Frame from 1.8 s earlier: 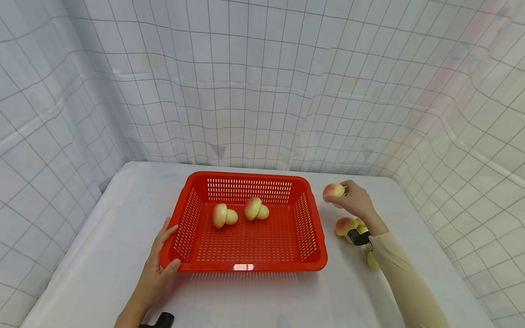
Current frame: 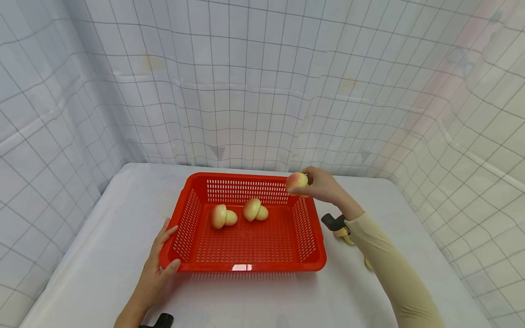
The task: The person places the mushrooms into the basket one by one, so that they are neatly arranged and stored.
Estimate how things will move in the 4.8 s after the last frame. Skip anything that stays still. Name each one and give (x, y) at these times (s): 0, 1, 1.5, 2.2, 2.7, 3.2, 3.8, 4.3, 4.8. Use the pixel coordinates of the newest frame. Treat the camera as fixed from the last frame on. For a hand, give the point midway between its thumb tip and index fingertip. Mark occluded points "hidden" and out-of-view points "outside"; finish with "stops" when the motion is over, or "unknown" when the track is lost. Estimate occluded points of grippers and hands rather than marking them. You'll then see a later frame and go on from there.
yellow toy mushroom with reddish cap: (299, 183) (282, 200) (280, 207) stops
right hand: (286, 185) (270, 203) (267, 208) (267, 210) (268, 211) (267, 210) (269, 193) (302, 176) (360, 189)

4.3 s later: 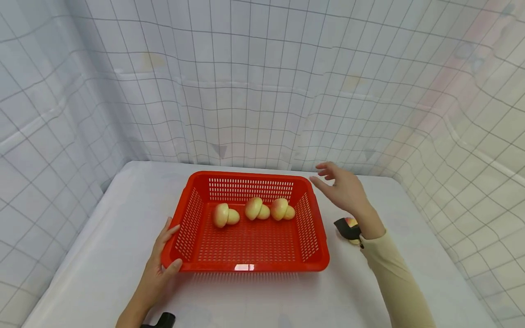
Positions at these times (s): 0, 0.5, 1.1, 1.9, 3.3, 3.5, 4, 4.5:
right hand: (305, 174) (365, 188) (388, 221) (379, 248) (376, 246) (377, 246) (380, 247) (384, 245)

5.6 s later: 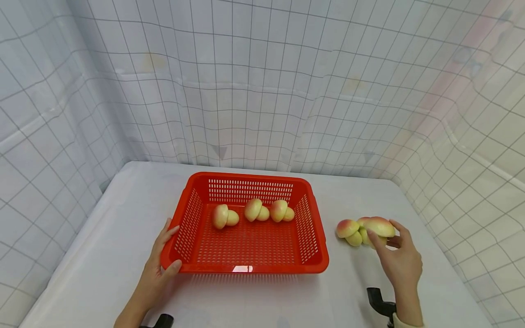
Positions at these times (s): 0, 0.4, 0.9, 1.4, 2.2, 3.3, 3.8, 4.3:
yellow toy mushroom with reddish cap: (379, 230) (357, 222) (329, 210) (301, 204) (256, 211) (224, 234) (221, 241) (220, 241)
right hand: (372, 226) (349, 219) (321, 209) (290, 204) (244, 211) (213, 234) (209, 239) (208, 239)

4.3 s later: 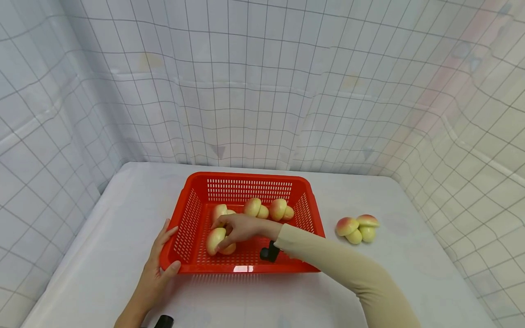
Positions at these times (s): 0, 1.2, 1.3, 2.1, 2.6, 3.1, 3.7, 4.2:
right hand: (207, 239) (211, 233) (213, 231) (250, 211) (305, 197) (356, 198) (373, 213) (373, 219)

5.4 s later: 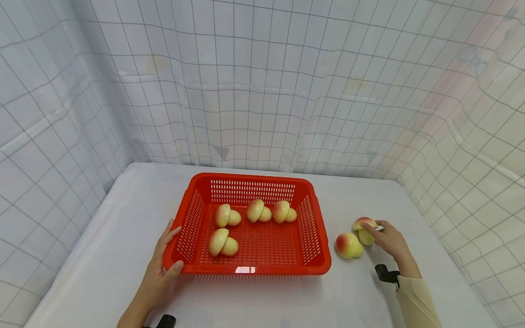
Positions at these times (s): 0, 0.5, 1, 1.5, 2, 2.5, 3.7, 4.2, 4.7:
yellow toy mushroom with reddish cap: (366, 230) (366, 230) (365, 230) (365, 229) (368, 227) (373, 222) (373, 207) (366, 204) (356, 205)
right hand: (362, 223) (362, 223) (362, 222) (361, 222) (363, 221) (367, 216) (366, 202) (359, 200) (349, 201)

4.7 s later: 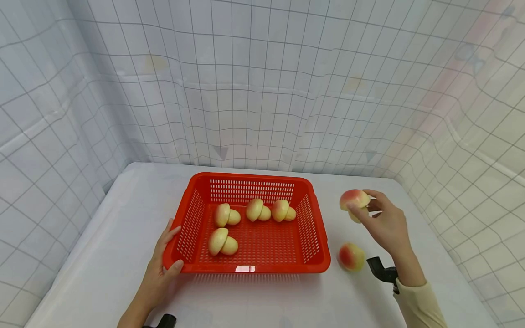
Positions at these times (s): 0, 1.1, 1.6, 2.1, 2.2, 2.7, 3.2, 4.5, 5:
yellow toy mushroom with reddish cap: (355, 203) (328, 212) (319, 216) (312, 220) (310, 221) (302, 221) (295, 221) (280, 223) (272, 224)
right hand: (348, 200) (318, 209) (307, 213) (300, 217) (298, 218) (289, 221) (283, 221) (266, 221) (260, 225)

